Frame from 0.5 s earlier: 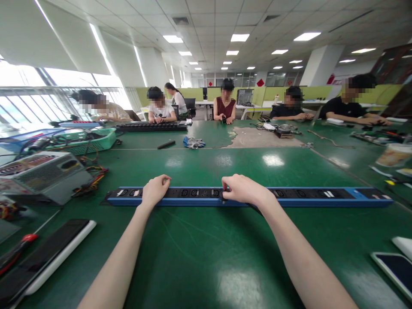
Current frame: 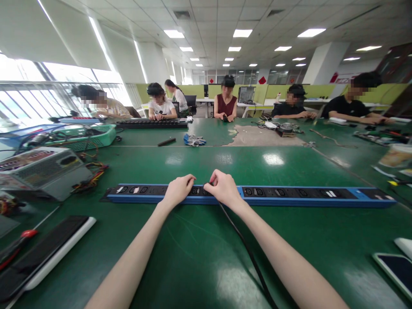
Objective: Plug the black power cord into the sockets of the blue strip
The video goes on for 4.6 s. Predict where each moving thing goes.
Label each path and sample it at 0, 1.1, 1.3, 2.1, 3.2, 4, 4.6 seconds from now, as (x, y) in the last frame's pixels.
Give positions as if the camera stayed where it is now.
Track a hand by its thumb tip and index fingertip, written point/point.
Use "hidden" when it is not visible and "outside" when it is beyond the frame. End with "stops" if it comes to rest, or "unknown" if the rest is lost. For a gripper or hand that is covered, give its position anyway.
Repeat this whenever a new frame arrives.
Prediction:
black power cord: (242, 239) (227, 242) (222, 244) (216, 250) (218, 245) (263, 243) (258, 244)
left hand: (193, 180)/(195, 180) (193, 180)/(194, 181) (192, 180)/(194, 181) (193, 180)/(194, 181) (193, 180)/(194, 180) (194, 179)/(195, 180) (233, 203)/(230, 184)
right hand: (208, 184)/(213, 182) (206, 184)/(210, 185) (204, 187)/(207, 185) (203, 188)/(203, 183) (204, 190)/(206, 184) (244, 188)/(246, 186) (241, 188)/(244, 187)

